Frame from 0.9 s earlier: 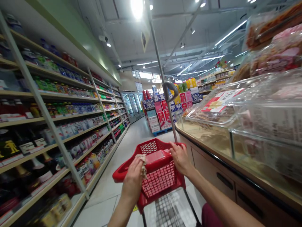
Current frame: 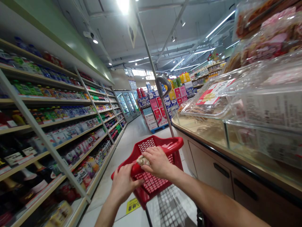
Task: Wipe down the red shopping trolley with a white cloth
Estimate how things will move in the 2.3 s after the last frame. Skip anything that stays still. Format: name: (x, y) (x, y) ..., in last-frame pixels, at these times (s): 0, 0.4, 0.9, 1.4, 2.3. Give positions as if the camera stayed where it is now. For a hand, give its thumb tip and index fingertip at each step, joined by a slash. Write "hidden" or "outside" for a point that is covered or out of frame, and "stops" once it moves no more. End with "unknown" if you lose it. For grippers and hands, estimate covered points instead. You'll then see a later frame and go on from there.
white cloth: (143, 161) (170, 141) (163, 146) (157, 150) (173, 157)
left hand: (142, 176)/(137, 163) (137, 175)/(133, 169) (143, 176)/(137, 170) (141, 174)/(141, 181) (157, 174)/(153, 166)
right hand: (138, 169)/(138, 159) (169, 146)/(165, 145) (166, 148)/(161, 146) (161, 151)/(155, 150) (177, 155)/(173, 156)

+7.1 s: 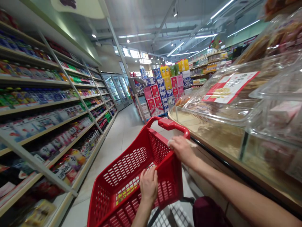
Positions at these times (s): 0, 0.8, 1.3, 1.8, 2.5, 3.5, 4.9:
white cloth: (171, 143) (184, 140) (178, 165) (177, 164) (176, 161) (174, 139) (168, 154)
right hand: (174, 144)/(170, 144) (189, 154)/(182, 150) (183, 166)/(175, 163) unknown

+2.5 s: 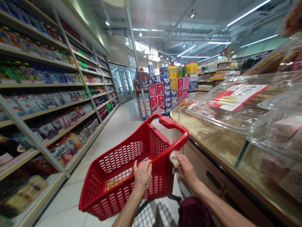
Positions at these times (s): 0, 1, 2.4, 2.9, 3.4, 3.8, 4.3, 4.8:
white cloth: (174, 158) (175, 137) (167, 150) (178, 138) (163, 147) (168, 154) (158, 163) (147, 174)
left hand: (150, 164)/(154, 162) (151, 165)/(154, 162) (152, 167)/(156, 164) (153, 167)/(157, 164) (160, 162)/(157, 150) (160, 161)/(164, 154) (169, 161)/(173, 150) (142, 181)/(149, 170)
right hand: (181, 162)/(176, 152) (177, 144)/(172, 143) (176, 149)/(170, 149) (177, 147)/(172, 145) (168, 151)/(164, 142) (175, 140)/(173, 136) (173, 149)/(171, 143) (169, 159)/(169, 152)

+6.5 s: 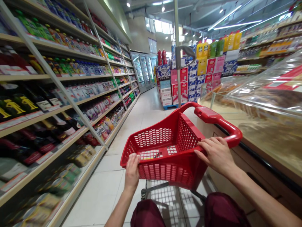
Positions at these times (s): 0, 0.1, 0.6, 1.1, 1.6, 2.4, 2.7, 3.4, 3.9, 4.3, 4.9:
white cloth: (137, 158) (147, 156) (146, 157) (129, 162) (133, 159) (143, 158) (130, 160) (156, 155) (141, 158) (138, 159) (142, 155)
left hand: (136, 165)/(140, 156) (143, 166)/(148, 157) (141, 168)/(146, 158) (134, 167)/(137, 157) (133, 166)/(136, 156) (138, 165)/(141, 155) (128, 166)/(130, 155) (149, 165)/(153, 155) (141, 165)/(146, 155) (140, 165)/(143, 155) (142, 163)/(145, 152)
right hand: (196, 149)/(199, 146) (197, 149)/(200, 146) (198, 143)/(199, 134) (199, 143)/(200, 130) (199, 142)/(200, 128) (198, 142)/(201, 128) (199, 142)/(200, 130) (198, 142)/(198, 133) stops

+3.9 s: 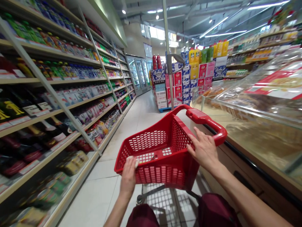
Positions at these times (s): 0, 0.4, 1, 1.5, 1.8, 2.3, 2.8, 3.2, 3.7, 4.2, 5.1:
red shopping trolley: (162, 155) (163, 155) (162, 154) (162, 153) (157, 153) (158, 152) (158, 151) (159, 153) (162, 158) (163, 156) (164, 162)
white cloth: (134, 162) (131, 163) (136, 159) (157, 156) (181, 152) (193, 134) (202, 127) (207, 131) (211, 135) (216, 127) (205, 137)
left hand: (135, 169)/(139, 159) (133, 169)/(137, 159) (136, 167)/(138, 156) (152, 164)/(154, 153) (174, 151)/(174, 140) (148, 161)/(148, 160) (149, 161)/(149, 161) (151, 162)/(151, 161) (152, 163)/(152, 162) (154, 161)/(154, 161) (155, 163)/(156, 163)
right hand: (188, 142)/(189, 134) (188, 142)/(188, 134) (187, 142)/(188, 135) (190, 141)/(190, 134) (179, 160)/(179, 145) (197, 144)/(189, 142) (208, 127)/(208, 118) (207, 140)/(205, 128) (213, 137)/(211, 132) (214, 131)/(207, 127) (205, 141)/(198, 136)

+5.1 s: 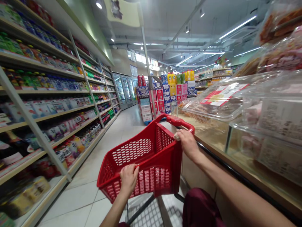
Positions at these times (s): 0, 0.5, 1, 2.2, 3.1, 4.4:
red shopping trolley: (145, 163) (146, 163) (148, 161) (151, 156) (149, 154) (150, 157)
white cloth: (177, 136) (154, 157) (120, 175) (139, 182) (151, 154) (176, 148)
left hand: (138, 167)/(139, 168) (135, 174)/(140, 166) (111, 191)/(118, 179) (113, 181)/(122, 170) (138, 163)/(141, 162) (151, 157)/(152, 157)
right hand: (177, 139)/(173, 136) (164, 153)/(158, 149) (126, 174)/(122, 170) (140, 183)/(136, 179) (154, 164)/(150, 160) (179, 150)/(174, 147)

